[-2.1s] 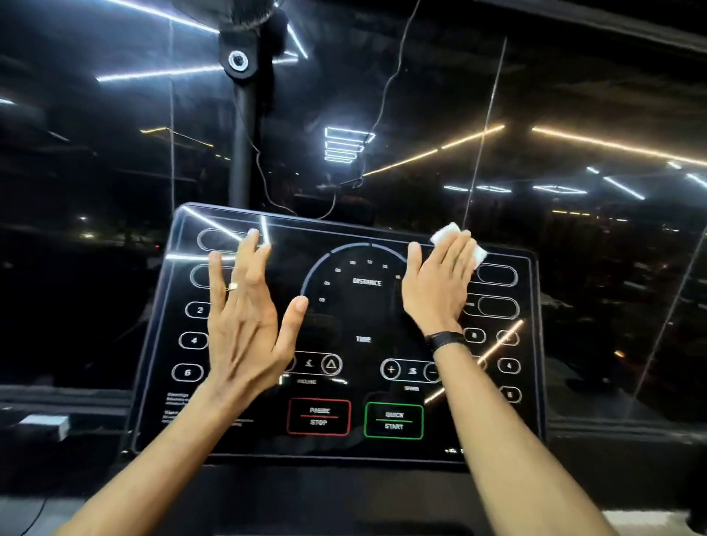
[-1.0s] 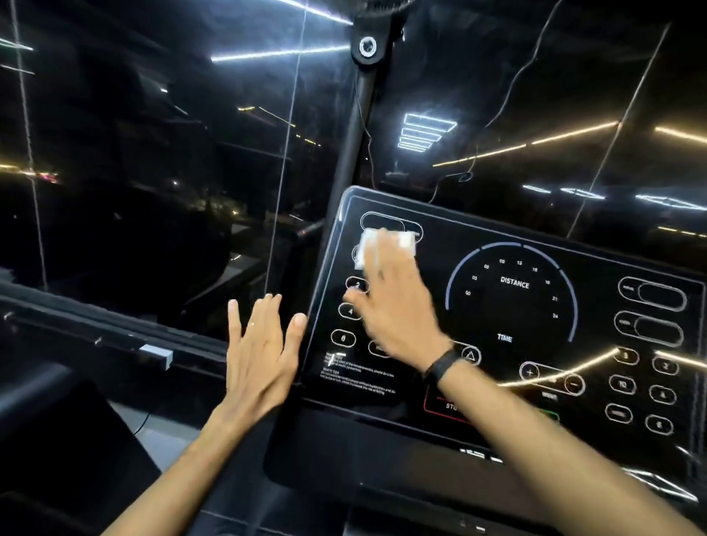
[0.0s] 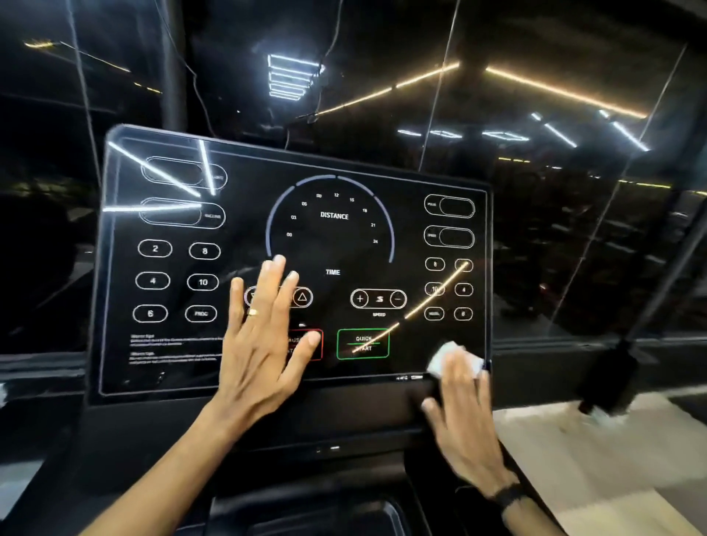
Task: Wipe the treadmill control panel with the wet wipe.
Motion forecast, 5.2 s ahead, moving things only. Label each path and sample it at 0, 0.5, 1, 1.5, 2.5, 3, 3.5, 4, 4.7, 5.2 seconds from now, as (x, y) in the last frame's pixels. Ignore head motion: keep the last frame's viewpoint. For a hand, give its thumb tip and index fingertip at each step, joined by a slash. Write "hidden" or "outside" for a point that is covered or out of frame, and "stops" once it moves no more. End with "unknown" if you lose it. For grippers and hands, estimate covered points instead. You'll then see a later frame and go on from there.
white wet wipe: (454, 360) (246, 312) (156, 362) (115, 354) (518, 413) outside outside hidden hidden hidden
left hand: (313, 323)/(287, 271) (138, 343)/(74, 301) (88, 325)/(35, 294) (31, 355)/(13, 331) (384, 455)/(377, 457) outside outside unknown
right hand: (421, 400)/(447, 355) (209, 403)/(220, 324) (180, 431)/(143, 370) (125, 424)/(98, 375) (521, 416)/(515, 424) outside outside unknown

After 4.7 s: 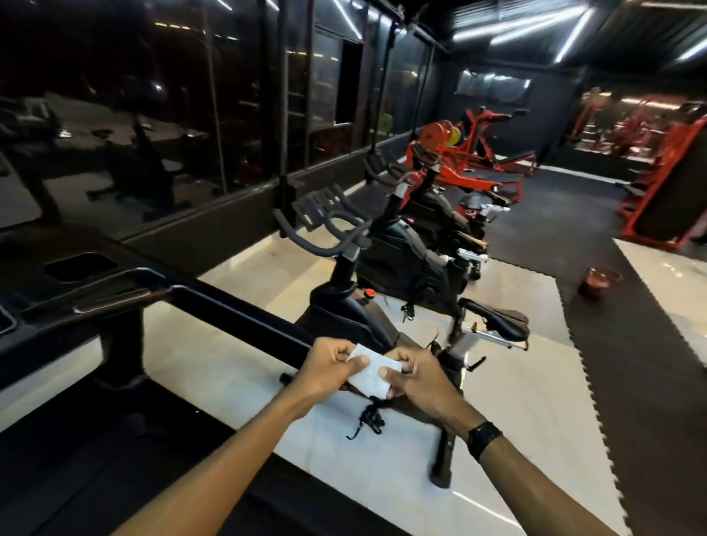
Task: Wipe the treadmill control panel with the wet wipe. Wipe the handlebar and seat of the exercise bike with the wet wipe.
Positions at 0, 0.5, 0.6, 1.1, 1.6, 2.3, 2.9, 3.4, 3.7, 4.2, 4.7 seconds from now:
white wet wipe: (372, 371) (528, 362) (540, 354) (646, 347) outside outside outside outside (658, 332) (529, 300) (434, 278)
left hand: (371, 361)/(371, 367) (513, 352)/(512, 354) (529, 342)/(527, 344) (650, 328)/(641, 334) outside outside outside outside (648, 334)/(653, 327) (523, 301)/(516, 288) (432, 279)/(424, 270)
right hand: (389, 373)/(391, 375) (540, 353)/(541, 360) (555, 344)/(554, 350) (653, 349)/(654, 354) outside outside outside outside (659, 340)/(670, 327) (528, 302)/(531, 287) (434, 278)/(436, 271)

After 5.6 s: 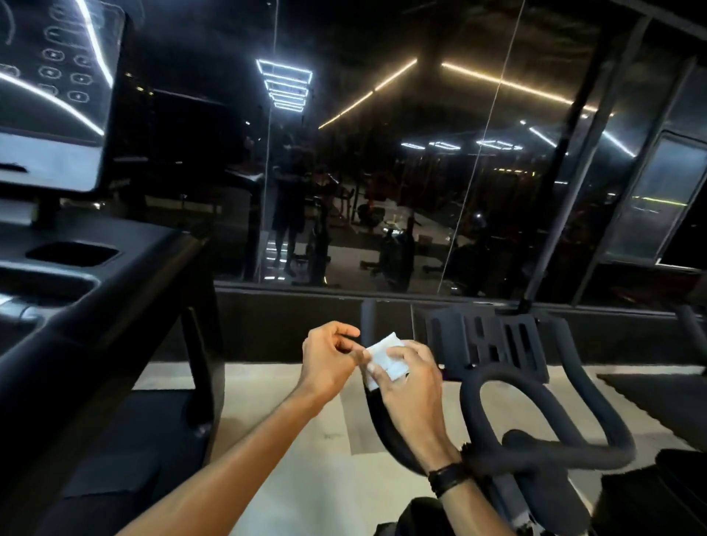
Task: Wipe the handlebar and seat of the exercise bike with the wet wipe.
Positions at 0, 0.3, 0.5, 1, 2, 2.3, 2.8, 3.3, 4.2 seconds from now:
white wet wipe: (384, 359) (375, 317) (368, 314) (373, 319) (382, 409) (433, 467) (387, 312) (376, 317) (416, 437)
left hand: (365, 350)/(357, 332) (361, 311)/(356, 298) (355, 299)/(352, 288) (365, 294)/(371, 293) (354, 373)/(363, 355) (365, 377)/(368, 364) (374, 378)/(358, 304) (373, 379)/(352, 310) (370, 426)/(377, 374)
right hand: (372, 364)/(386, 351) (365, 321)/(377, 310) (363, 309)/(372, 304) (369, 316)/(372, 309) (383, 407)/(383, 412) (433, 460)/(436, 461) (393, 309)/(395, 309) (383, 320)/(377, 313) (424, 437)/(423, 443)

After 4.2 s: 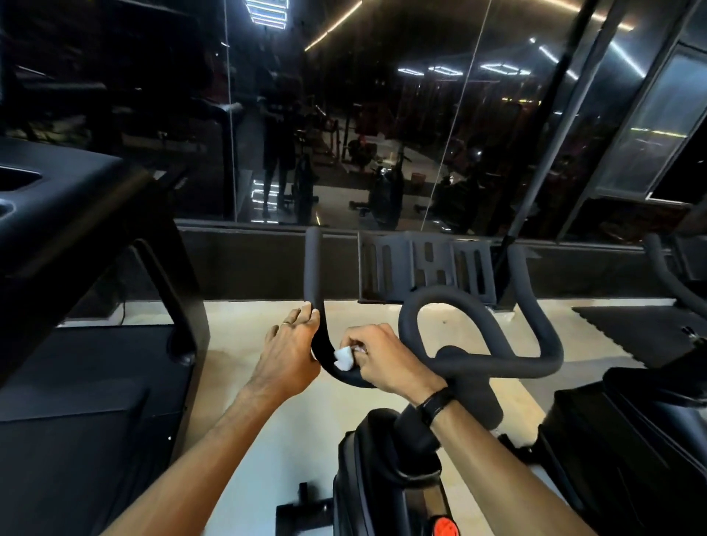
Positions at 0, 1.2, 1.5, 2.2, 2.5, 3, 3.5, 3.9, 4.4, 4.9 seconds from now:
white wet wipe: (345, 358) (291, 242) (294, 237) (345, 295) (375, 327) (426, 385) (349, 312) (310, 292) (350, 358) (424, 321)
left hand: (304, 350)/(314, 303) (284, 262)/(289, 256) (278, 260)/(275, 246) (288, 281)/(300, 279) (323, 294)/(339, 297) (356, 335)/(365, 334) (330, 313)/(329, 288) (290, 283)/(281, 256) (348, 285)/(347, 263) (392, 302)/(392, 296)
right hand: (353, 359)/(350, 363) (294, 242)/(298, 234) (301, 237)/(300, 233) (308, 331)/(306, 322) (326, 366)/(325, 353) (426, 384)/(420, 386) (360, 308)/(359, 307) (306, 297)/(303, 301) (358, 354)/(354, 358) (440, 316)/(426, 303)

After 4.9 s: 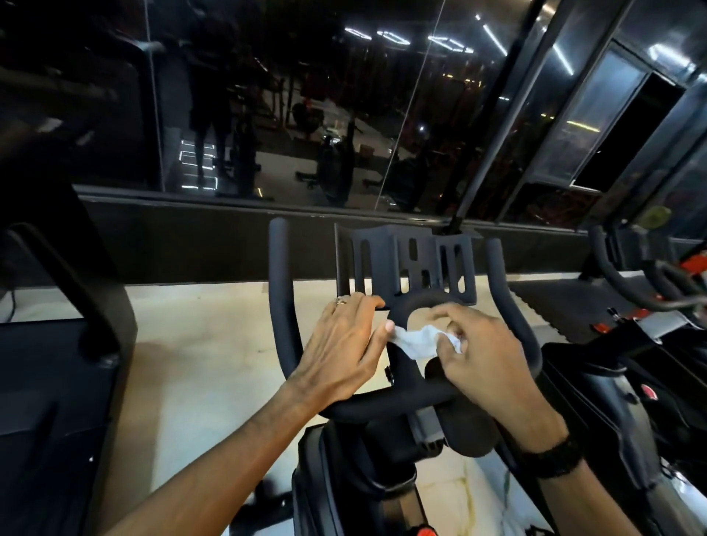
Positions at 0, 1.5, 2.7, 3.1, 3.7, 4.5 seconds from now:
white wet wipe: (423, 341) (451, 292) (472, 348) (440, 325) (414, 326) (437, 393)
left hand: (387, 321)/(381, 308) (404, 341)/(389, 324) (408, 338)/(390, 327) (404, 333)/(384, 326) (406, 334)/(384, 329) (411, 346)/(402, 329)
right hand: (441, 335)/(425, 320) (476, 304)/(468, 305) (476, 336)/(486, 339) (441, 306)/(448, 307) (411, 321)/(416, 319) (434, 409)/(422, 384)

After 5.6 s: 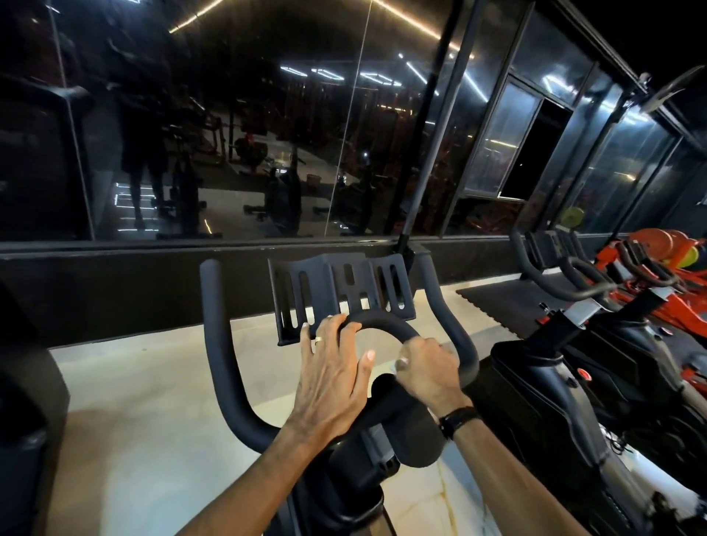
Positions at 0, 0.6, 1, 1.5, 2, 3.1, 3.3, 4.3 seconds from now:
white wet wipe: hidden (422, 409) (431, 424) (439, 431) (433, 439) (440, 399) (447, 396) (442, 286)
left hand: (365, 348)/(357, 330) (387, 360)/(377, 339) (401, 366)/(388, 345) (406, 370)/(390, 349) (404, 372)/(389, 353) (430, 361)/(417, 338) (441, 344)/(423, 323) (460, 308)/(431, 266)
right hand: (393, 360)/(400, 357) (419, 412)/(417, 415) (446, 420)/(442, 424) (443, 431)/(441, 434) (449, 435)/(447, 441) (434, 397)/(447, 395) (447, 391)/(455, 387) (446, 289)/(440, 285)

